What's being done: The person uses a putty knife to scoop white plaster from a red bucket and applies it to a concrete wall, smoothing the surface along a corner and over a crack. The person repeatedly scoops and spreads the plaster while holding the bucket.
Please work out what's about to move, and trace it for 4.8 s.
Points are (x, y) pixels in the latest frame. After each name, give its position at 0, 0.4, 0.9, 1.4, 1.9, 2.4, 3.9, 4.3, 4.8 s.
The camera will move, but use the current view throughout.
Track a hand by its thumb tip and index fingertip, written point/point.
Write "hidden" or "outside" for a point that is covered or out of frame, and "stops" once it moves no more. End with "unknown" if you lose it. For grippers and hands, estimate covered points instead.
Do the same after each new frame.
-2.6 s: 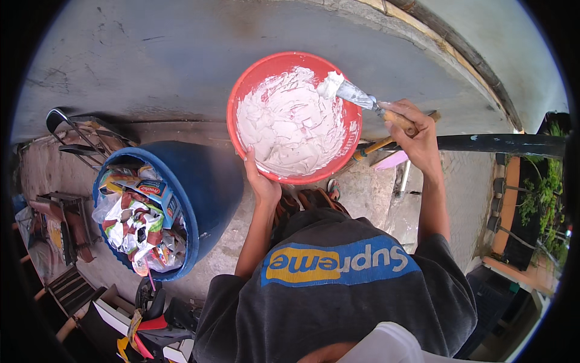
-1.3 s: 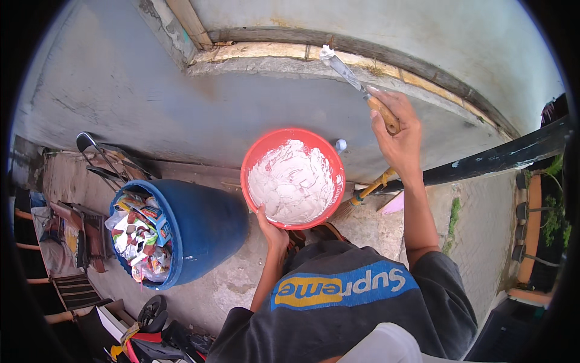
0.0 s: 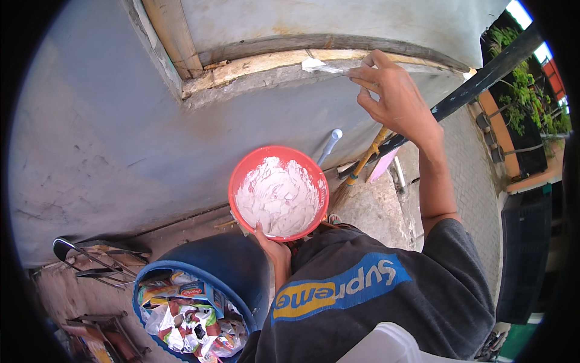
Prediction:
red plastic bucket of white plaster: (278, 193) (281, 190) (286, 187) (290, 185) (286, 186) stops
putty knife with wooden handle: (344, 72) (332, 51) (338, 61) (334, 58) (344, 78) (353, 85) (338, 43) (324, 42) (298, 47)
left hand: (257, 223)/(261, 211) (258, 220)/(262, 208) (263, 216)/(266, 205) (265, 214)/(269, 204) (263, 214)/(267, 204) stops
right hand: (365, 90)/(352, 73) (345, 49)/(341, 47) (361, 57)/(353, 54) (349, 56)/(345, 52) (356, 97)/(350, 82) (371, 101)/(361, 86) (343, 34)/(356, 33) (324, 30)/(337, 25) (292, 37)/(303, 32)

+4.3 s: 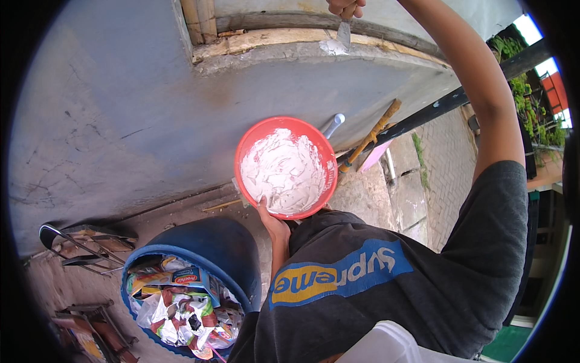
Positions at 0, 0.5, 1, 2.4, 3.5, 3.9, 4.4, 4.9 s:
red plastic bucket of white plaster: (286, 168) (285, 169) (285, 168) (279, 175) (264, 172) (281, 176) (271, 180) (262, 173)
putty knife with wooden handle: (345, 25) (322, 25) (370, 12) (269, 54) (316, 171) (314, 201) (312, 173) (292, 48)
left hand: (262, 197)/(264, 187) (261, 198)/(263, 187) (259, 197)/(262, 187) (258, 210)/(259, 196) (236, 228)/(240, 212) (266, 229)/(260, 212) (248, 228)/(244, 207) (239, 218)/(241, 199)
right hand: (346, 14)/(360, 11) (317, 15)/(330, 11) (379, 10)/(379, 9) (289, 79)/(278, 67) (324, 168)/(318, 167) (323, 197)/(315, 197) (324, 170)/(310, 168) (315, 65)/(302, 45)

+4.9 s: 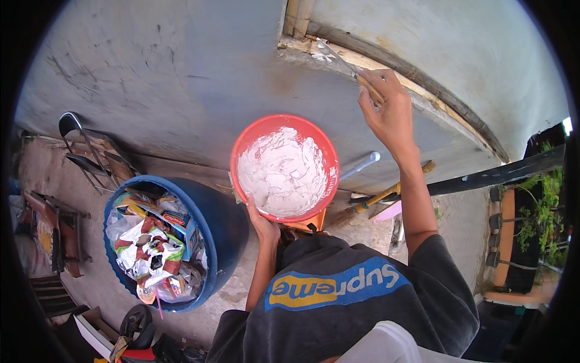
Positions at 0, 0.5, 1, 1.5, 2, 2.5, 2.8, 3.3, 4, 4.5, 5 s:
putty knife with wooden handle: (352, 71) (329, 66) (321, 73) (337, 48) (348, 48) (328, 36) (337, 46) (339, 78) (354, 50) (344, 39) (347, 45)
right hand: (365, 92)/(360, 72) (337, 98)/(331, 74) (335, 106)/(327, 84) (357, 61)/(345, 46) (374, 48)/(359, 39) (343, 34)/(338, 28) (358, 44)/(350, 39) (357, 104)/(345, 86) (377, 66)/(363, 50) (374, 51)/(354, 37) (380, 50)/(359, 43)

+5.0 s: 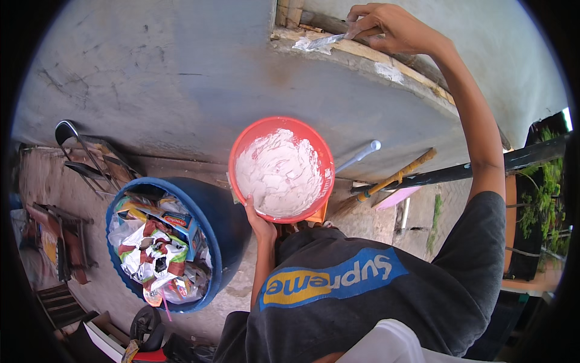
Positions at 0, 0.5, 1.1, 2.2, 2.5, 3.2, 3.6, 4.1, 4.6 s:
red plastic bucket of white plaster: (282, 170) (280, 170) (280, 168) (270, 156) (269, 161) (266, 164) (263, 170) (268, 169) (274, 166)
putty knife with wooden handle: (343, 37) (344, 32) (344, 29) (312, 169) (297, 187) (336, 50) (316, 37) (305, 40) (285, 47)
left hand: (247, 196)/(255, 185) (247, 197)/(253, 185) (248, 196)/(252, 183) (238, 203)/(240, 185) (229, 203)/(240, 187) (229, 198)/(233, 182) (228, 203)/(232, 188) (232, 199)/(236, 184) (238, 195)/(242, 181)
right hand: (376, 42)/(355, 35) (376, 36)/(360, 30) (364, 30)/(349, 24) (322, 168)/(319, 164) (309, 186)/(303, 183) (353, 73)/(346, 55) (340, 52)/(327, 40) (327, 58)/(315, 44) (298, 86)/(294, 79)

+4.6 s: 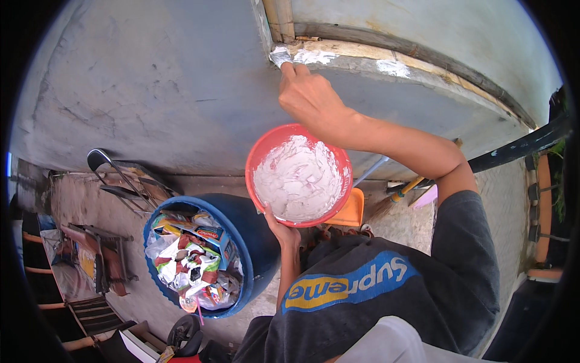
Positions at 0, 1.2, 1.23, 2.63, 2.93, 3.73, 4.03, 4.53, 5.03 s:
red plastic bucket of white plaster: (299, 175) (299, 179) (298, 178) (303, 174) (302, 174) (300, 173) (289, 170) (277, 171) (281, 174)
putty knife with wooden handle: (285, 62) (274, 44) (274, 43) (299, 44) (301, 44) (311, 108) (323, 147) (371, 152) (311, 37)
left hand: (266, 205)/(270, 191) (268, 207)/(273, 194) (268, 207)/(273, 194) (272, 201)/(278, 190) (273, 202)/(279, 190) (270, 203)/(274, 189) (255, 204)/(260, 189) (241, 208)/(248, 190) unknown
right hand: (305, 97)/(300, 91) (286, 35)/(281, 24) (286, 35)/(281, 24) (313, 41)/(308, 39) (315, 41)/(309, 37) (335, 103)/(320, 97) (347, 151)/(332, 144) (402, 159)/(380, 153) (340, 38)/(324, 27)

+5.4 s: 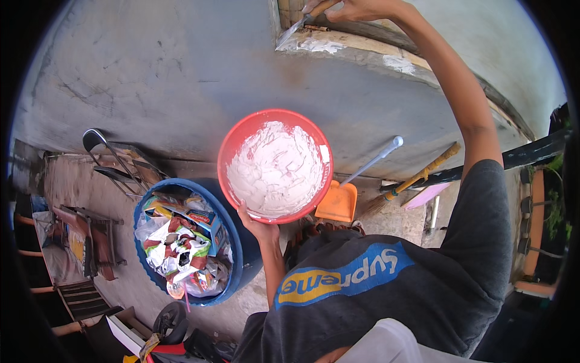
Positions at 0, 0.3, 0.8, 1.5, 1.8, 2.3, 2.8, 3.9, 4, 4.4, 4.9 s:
red plastic bucket of white plaster: (277, 166) (280, 168) (281, 169) (286, 169) (285, 169) (284, 170) (290, 168) (280, 168) (280, 167) (288, 167) hidden
putty knife with wooden handle: (304, 22) (297, 24) (307, 26) (327, 17) (319, 22) (351, 33) (344, 36) (357, 40) (352, 33) (347, 38) (360, 27)
right hand: (331, 15)/(310, 10) (331, 14)/(306, 14) (330, 24)/(313, 20) (354, 17)/(339, 13) (342, 19)/(337, 15) (376, 29)/(360, 24) (373, 33)/(368, 26) (392, 41)/(369, 37) (388, 37)/(366, 31) (379, 35)/(368, 31) (390, 27)/(379, 24)

